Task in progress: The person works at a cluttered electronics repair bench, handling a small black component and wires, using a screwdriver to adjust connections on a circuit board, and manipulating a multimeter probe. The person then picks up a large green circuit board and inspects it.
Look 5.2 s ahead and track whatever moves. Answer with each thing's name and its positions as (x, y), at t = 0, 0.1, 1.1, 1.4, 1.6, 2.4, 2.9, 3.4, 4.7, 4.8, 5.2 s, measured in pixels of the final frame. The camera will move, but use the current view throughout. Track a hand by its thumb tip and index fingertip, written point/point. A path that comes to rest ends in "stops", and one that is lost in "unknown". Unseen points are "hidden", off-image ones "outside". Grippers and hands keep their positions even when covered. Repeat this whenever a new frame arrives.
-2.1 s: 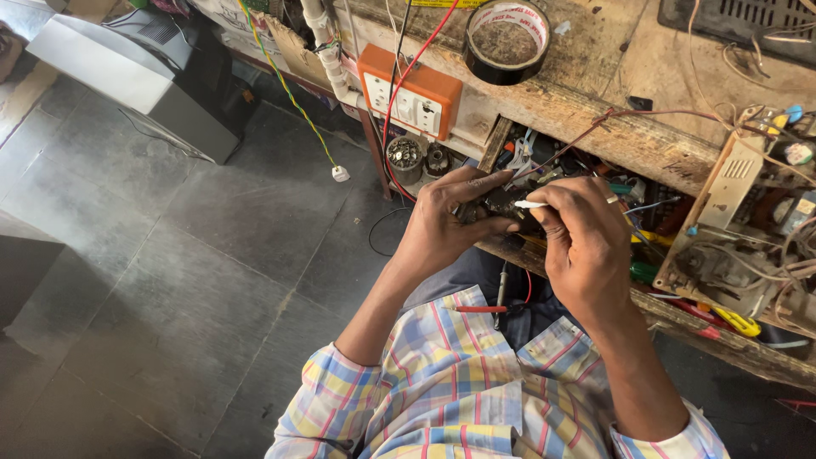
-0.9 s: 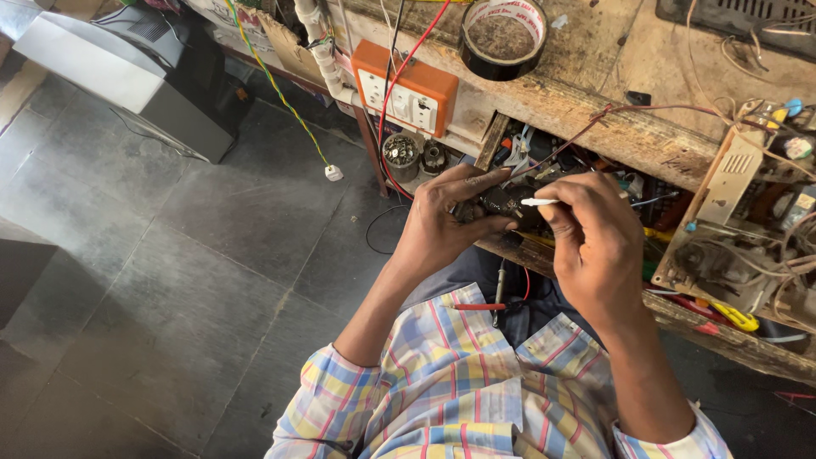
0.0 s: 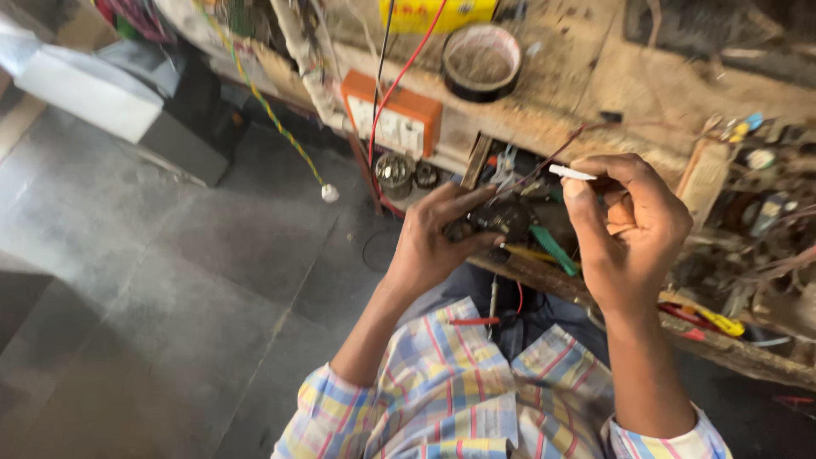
small white plastic tube: (571, 172) (587, 137) (532, 74) stops
black socket component with wire: (491, 222) (492, 222) (504, 220) (501, 223) (499, 227) (503, 237) (499, 239) (492, 235) stops
small black plastic cover: (611, 116) (611, 116) (611, 116) (613, 118) (597, 143) (537, 233) (530, 230) (523, 228) stops
left hand: (499, 242)/(493, 184) (500, 241)/(498, 185) (496, 243)/(513, 182) (505, 241)/(517, 177) (504, 244)/(511, 174) (499, 251)/(502, 218) (501, 249)/(501, 223) (505, 242)/(470, 191) (505, 249)/(484, 197) stops
right hand: (577, 181)/(578, 173) (590, 142)/(590, 137) (643, 153)/(644, 126) (629, 143)/(626, 115) (617, 140)/(621, 128) (548, 242)/(555, 221) (539, 241)/(546, 219) (535, 241)/(539, 223) stops

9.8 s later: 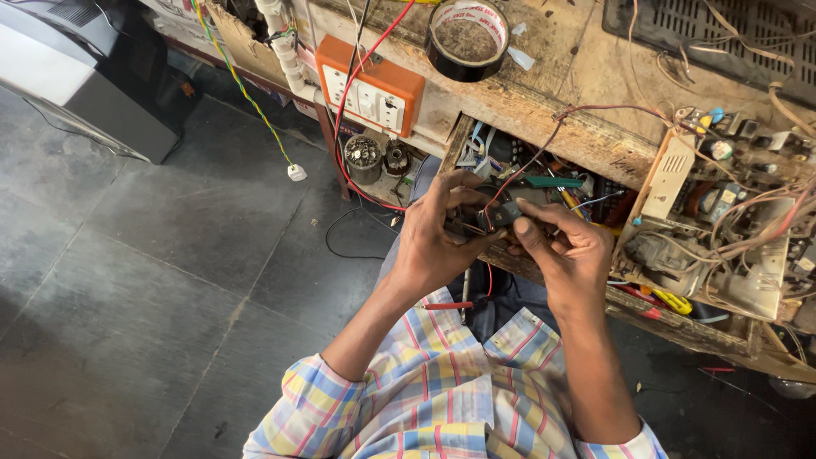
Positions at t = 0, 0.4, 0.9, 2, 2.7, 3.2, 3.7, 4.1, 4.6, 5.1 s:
small white plastic tube: (520, 57) (520, 57) (520, 57) (520, 57) (520, 57) (536, 63) (552, 68) (488, 231) (489, 269) (490, 302)
black socket component with wire: (478, 217) (477, 216) (477, 211) (466, 168) (458, 201) (453, 198) stops
small black plastic cover: (509, 210) (512, 210) (516, 206) (541, 221) (539, 44) (538, 55) hidden hidden hidden hidden
left hand: (498, 235)/(478, 189) (501, 234)/(474, 183) (507, 233)/(472, 169) (470, 163)/(464, 142) (490, 243)/(483, 158) (477, 245)/(453, 126) (449, 227)/(409, 138) (458, 272)/(458, 251) (495, 302)/(492, 298) (488, 294)/(486, 292)
right hand: (519, 224)/(522, 203) (519, 224)/(524, 201) (545, 215)/(531, 199) (563, 226)/(541, 213) (531, 74)/(549, 30) (541, 73)/(544, 55) (578, 62)/(575, 47) (516, 226)/(507, 210) (505, 322)/(497, 283) (502, 309)/(501, 282)

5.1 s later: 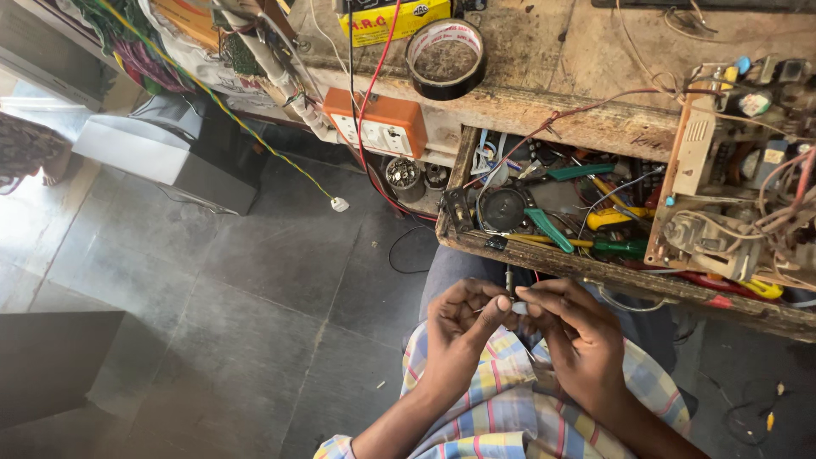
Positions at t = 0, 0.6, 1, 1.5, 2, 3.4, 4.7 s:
small white plastic tube: (519, 307) (479, 213) (464, 201) (462, 197) (466, 194) (501, 210) (501, 272)
left hand: (506, 302)/(507, 300) (431, 262)/(436, 254) (435, 259)/(439, 250) (437, 258)/(440, 252) (437, 258)/(440, 251) (432, 259)/(436, 251) (470, 279)/(472, 261)
right hand: (533, 313)/(520, 287) (487, 220)/(492, 193) (469, 206)/(478, 182) (465, 204)/(477, 184) (469, 202)/(486, 188) (507, 220)/(516, 210) (514, 285)/(525, 252)

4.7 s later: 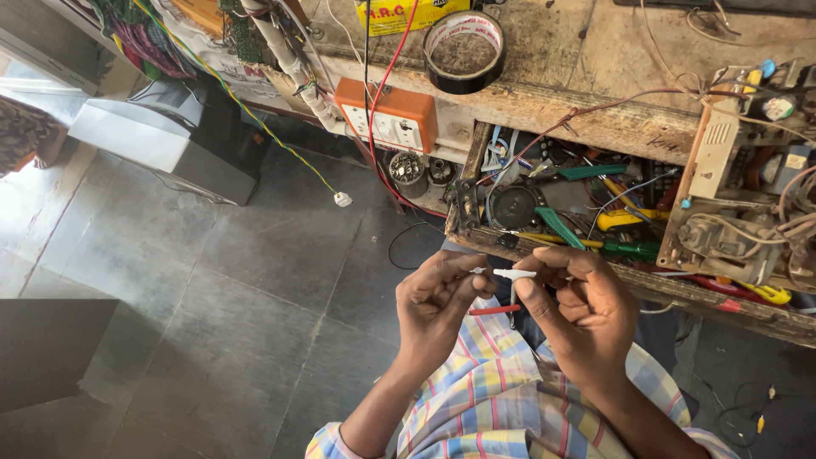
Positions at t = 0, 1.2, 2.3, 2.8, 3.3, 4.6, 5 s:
small white plastic tube: (514, 273) outside hidden hidden hidden hidden hidden
black socket component with wire: (465, 203) (465, 203) (465, 203) (465, 203) (465, 203) (477, 188) (484, 163)
left hand: (481, 279)/(483, 261) (519, 280)/(515, 240) (510, 312)/(508, 289) (523, 332)/(513, 305) (409, 223)/(403, 178) (467, 190)/(475, 181) (487, 164)/(497, 156)
right hand: (527, 286)/(540, 254) outside unknown

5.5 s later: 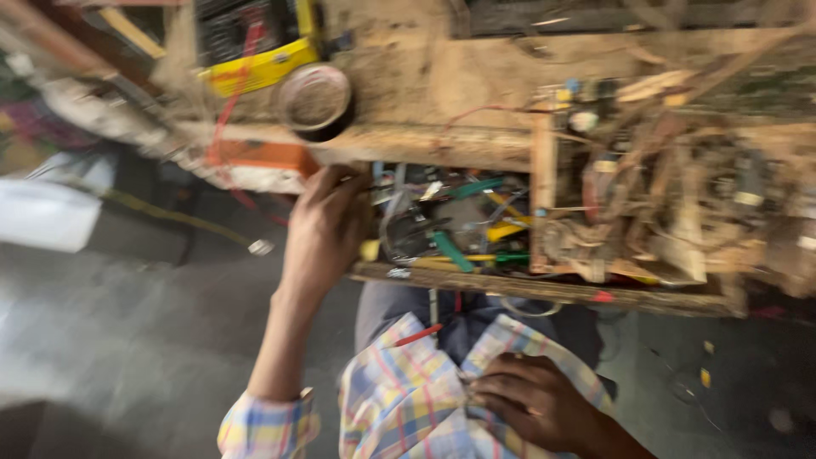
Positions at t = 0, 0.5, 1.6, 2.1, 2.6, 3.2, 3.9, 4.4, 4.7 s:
large dusty circuit board: (663, 191) (663, 191) (631, 194) (645, 199) (646, 195) (647, 201) (648, 192) (642, 188) (642, 188)
left hand: (361, 199)/(368, 177) (336, 223)/(332, 196) (487, 280)/(489, 265) (487, 282)/(489, 267) (597, 326)/(605, 301) (596, 306)/(590, 295) (550, 299)/(572, 270) (522, 277)/(518, 262) (511, 262)/(503, 254)
right hand: (480, 403)/(477, 389) (508, 391)/(505, 376) (666, 266)/(688, 260) (656, 272)/(676, 275) (655, 278)/(681, 271) (625, 292)/(646, 278) (636, 275)/(658, 269) (677, 293)/(684, 289) (594, 291)/(598, 279)

